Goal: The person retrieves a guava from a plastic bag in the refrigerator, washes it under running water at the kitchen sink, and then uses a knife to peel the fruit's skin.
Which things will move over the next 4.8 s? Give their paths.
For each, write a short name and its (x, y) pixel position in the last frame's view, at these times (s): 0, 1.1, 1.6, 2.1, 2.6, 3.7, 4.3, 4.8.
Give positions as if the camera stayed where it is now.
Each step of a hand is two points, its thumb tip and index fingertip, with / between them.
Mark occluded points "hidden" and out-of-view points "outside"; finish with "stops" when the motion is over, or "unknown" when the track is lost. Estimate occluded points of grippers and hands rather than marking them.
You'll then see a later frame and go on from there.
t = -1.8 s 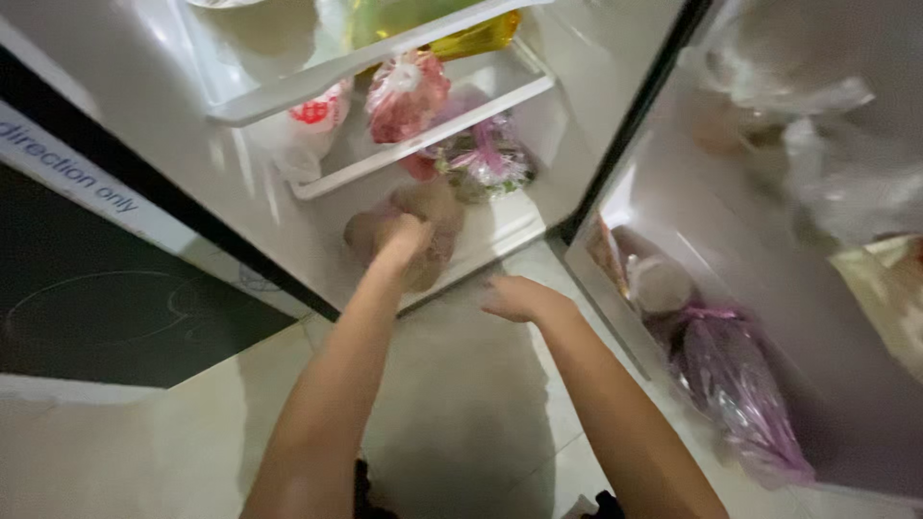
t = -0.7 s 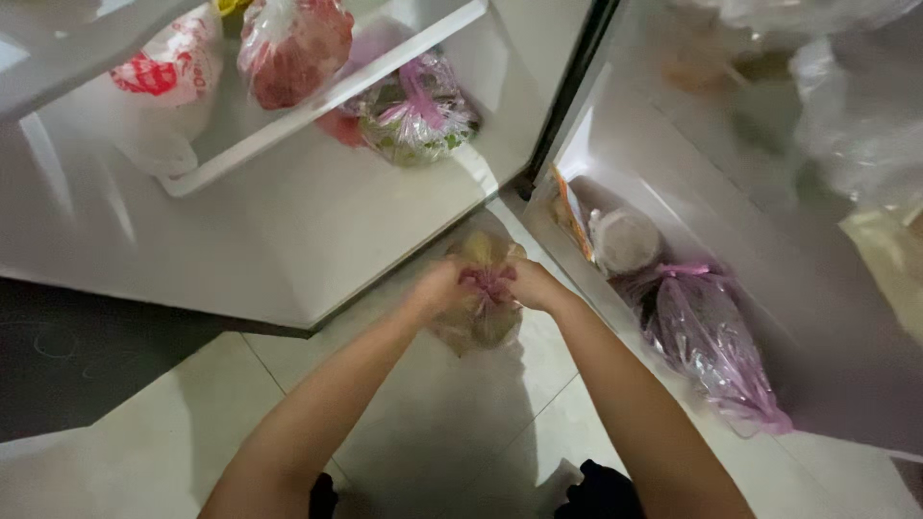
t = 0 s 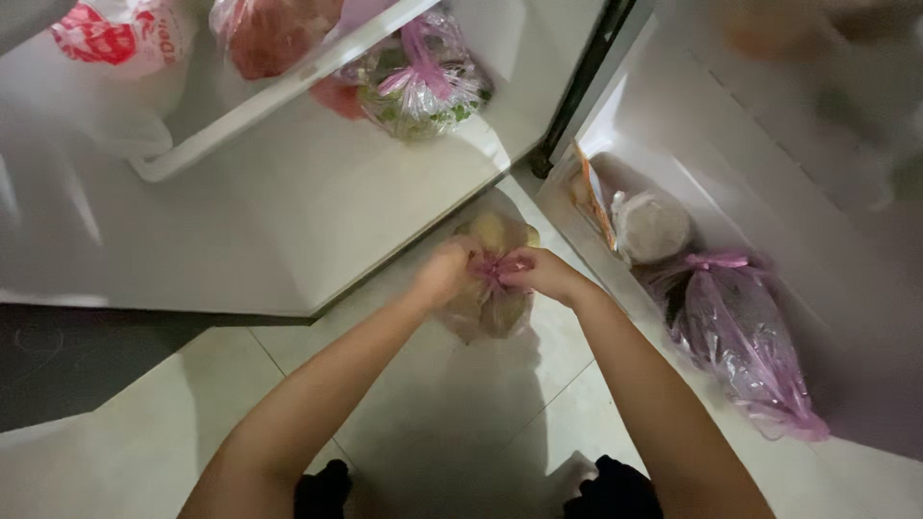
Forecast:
left hand: (481, 269)/(477, 260) (466, 238)/(469, 241) (463, 240)/(464, 241) (474, 283)/(475, 265) (481, 277)/(485, 271) (422, 309)/(414, 301) (423, 263)/(455, 228) (415, 319)/(467, 261)
right hand: (503, 279)/(500, 268) (491, 266)/(489, 254) (513, 216)/(515, 208) (502, 285)/(502, 275) (509, 284)/(506, 273) (524, 277)/(523, 246) (526, 249)/(524, 222) (536, 268)/(516, 237)

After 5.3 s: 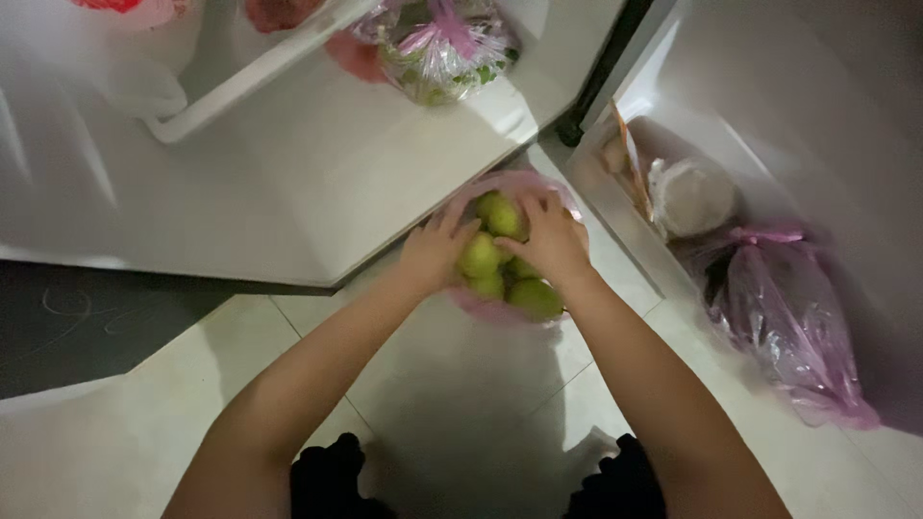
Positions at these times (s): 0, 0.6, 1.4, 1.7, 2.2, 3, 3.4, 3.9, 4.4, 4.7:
pink plastic bag of guavas: (508, 252) (515, 259) (512, 277) (520, 278) (512, 259) (510, 259) (507, 255) (509, 263) (519, 271) (520, 275)
green guava: (503, 216) (522, 225) (543, 245) (537, 260) (483, 364) (476, 335) stops
left hand: (457, 285)/(479, 222) (475, 280)/(481, 226) (536, 286)/(529, 206) (524, 298)/(526, 221) (473, 388)/(477, 356) (508, 302)/(504, 292) (492, 308)/(487, 298) (521, 245)/(515, 232) (533, 271)/(534, 203) (543, 250)/(553, 200)
right hand: (500, 246)/(525, 196) (547, 221)/(537, 216) (559, 210)/(521, 216) (554, 219)/(526, 227) (550, 222)/(548, 236) (536, 248)/(550, 247) (544, 191)/(544, 192) (499, 241)/(493, 230) (577, 195)/(554, 190) (580, 189)/(551, 185)

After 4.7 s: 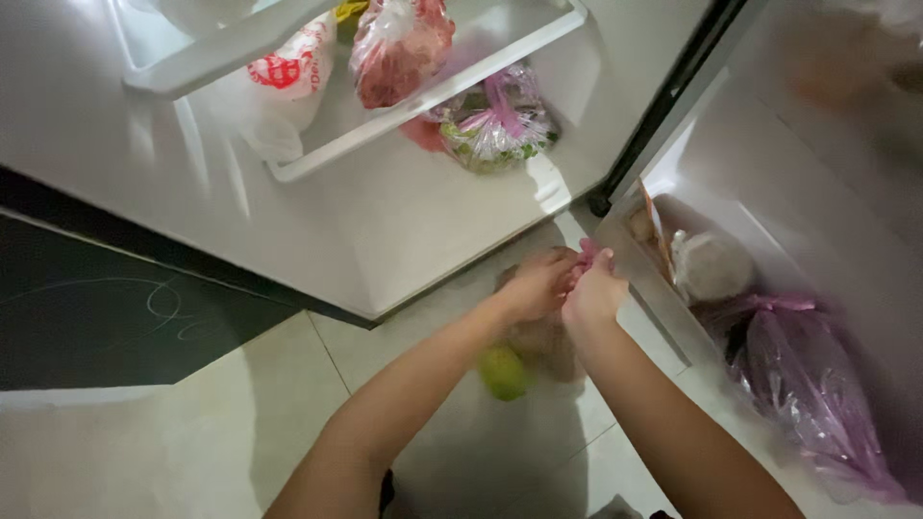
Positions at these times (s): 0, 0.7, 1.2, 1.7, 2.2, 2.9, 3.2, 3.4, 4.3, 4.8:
pink plastic bag of guavas: (548, 324) (550, 296) (535, 298) (531, 298) (533, 299) (531, 302) (531, 295) (536, 300) (545, 300) (555, 290)
left hand: (571, 303)/(582, 258) (558, 276)/(565, 269) (533, 256)/(546, 249) (517, 263)/(519, 266) (521, 263)/(525, 273) (519, 265)/(523, 273) (502, 240)/(503, 253) (510, 241)/(508, 252) (557, 260)/(557, 251) (550, 282)/(555, 276)
right hand: (607, 251)/(581, 246) (582, 245)/(556, 256) (551, 285)/(546, 274) (535, 289)/(532, 273) (546, 300)/(538, 276) (536, 287)/(535, 264) (547, 346)/(532, 321) (563, 360)/(545, 338) (550, 280)/(542, 282) (566, 265)/(550, 270)

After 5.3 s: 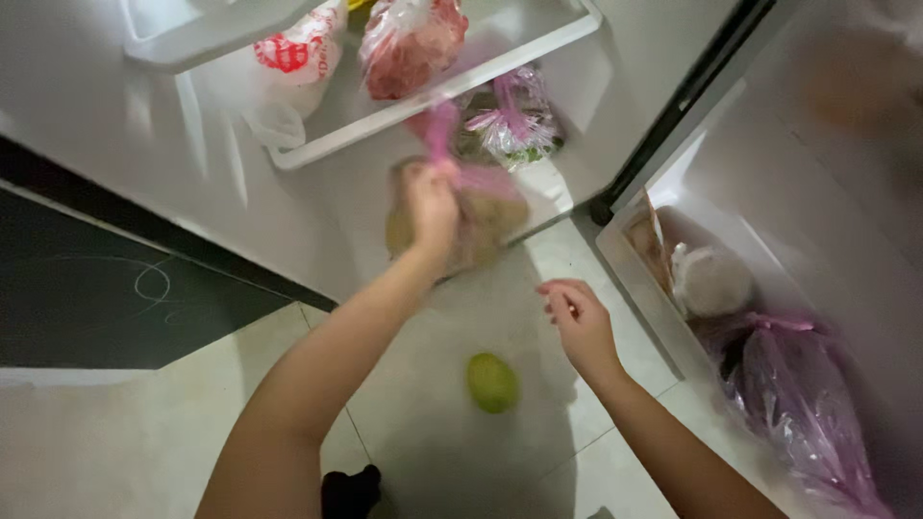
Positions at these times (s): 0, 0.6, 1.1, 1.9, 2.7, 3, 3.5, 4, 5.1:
pink plastic bag of guavas: (459, 213) (382, 185) (403, 159) (403, 159) hidden hidden hidden hidden hidden
green guava: (492, 382) (486, 378) (520, 323) hidden hidden hidden hidden hidden hidden
left hand: (444, 172)/(450, 173) (395, 169)/(378, 139) (581, 213)/(580, 155) unknown
right hand: (551, 295)/(538, 293) (483, 415)/(487, 353) (495, 335)/(509, 301) unknown

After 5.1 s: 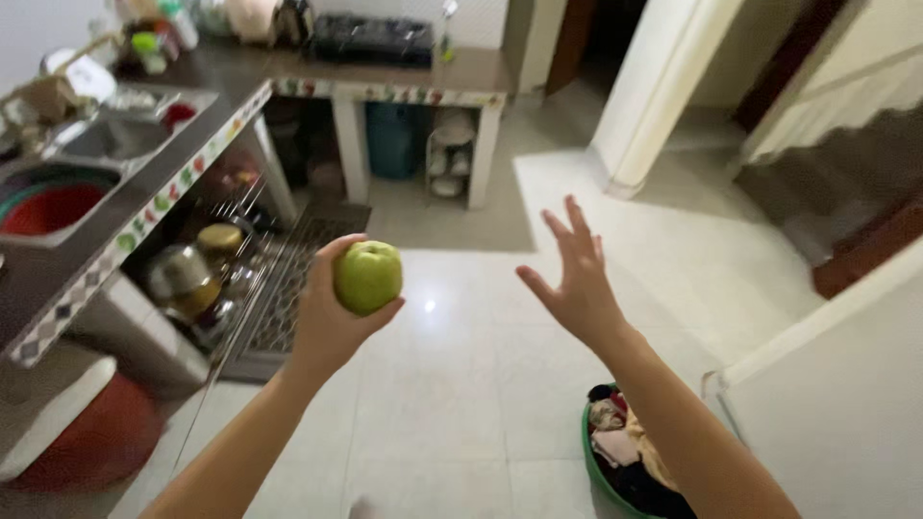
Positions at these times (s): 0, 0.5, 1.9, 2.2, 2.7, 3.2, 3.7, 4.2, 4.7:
green guava: (368, 277) (326, 198) (147, 74) (132, 88) (132, 117) (120, 129) (107, 145) (101, 153) (103, 159)
left hand: (401, 301)/(357, 240) (346, 221)/(321, 176) (165, 85)/(136, 60) (149, 97)/(119, 76) (88, 132)/(74, 137) (38, 136)/(43, 143) (84, 147)/(108, 150) (82, 138)/(82, 148) (83, 154)/(86, 166)
right hand: (519, 270)/(546, 213) (346, 208)/(338, 173) (162, 80)/(149, 67) (139, 95)/(133, 87) (136, 107)/(137, 112) (125, 119)/(128, 123) (104, 133)/(106, 135) (109, 149)/(119, 154) (161, 112)/(149, 107)

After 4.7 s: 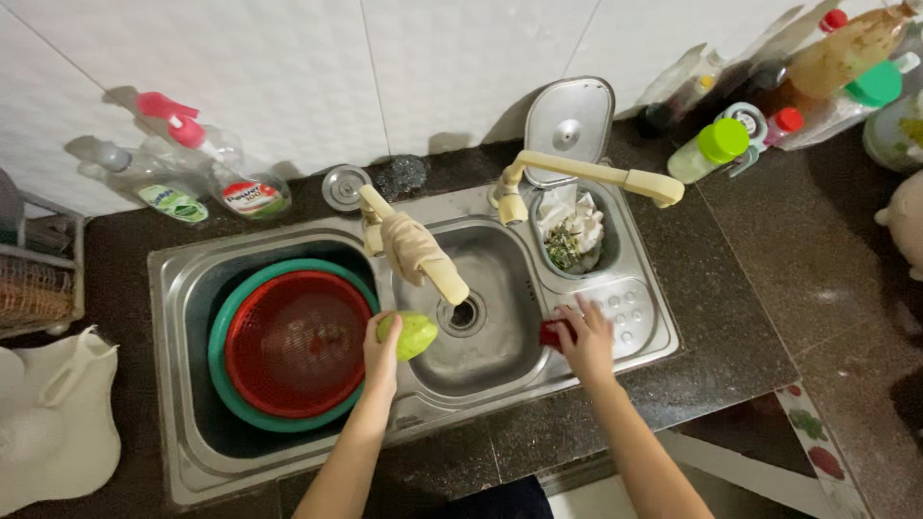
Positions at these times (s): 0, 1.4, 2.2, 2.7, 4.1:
green guava: (410, 334) (299, 421) (303, 421) (290, 433) (448, 328)
red mesh scrubber: (555, 333) (394, 340) (444, 311) (481, 289) (455, 185)
left hand: (397, 316)/(393, 311) (258, 424)/(273, 406) (261, 419)/(281, 402) (248, 428)/(275, 412) (433, 289)/(453, 304)
right hand: (561, 329)/(558, 306) (384, 344)/(396, 314) (449, 286)/(443, 290) (456, 263)/(463, 257) (441, 329)/(446, 310)

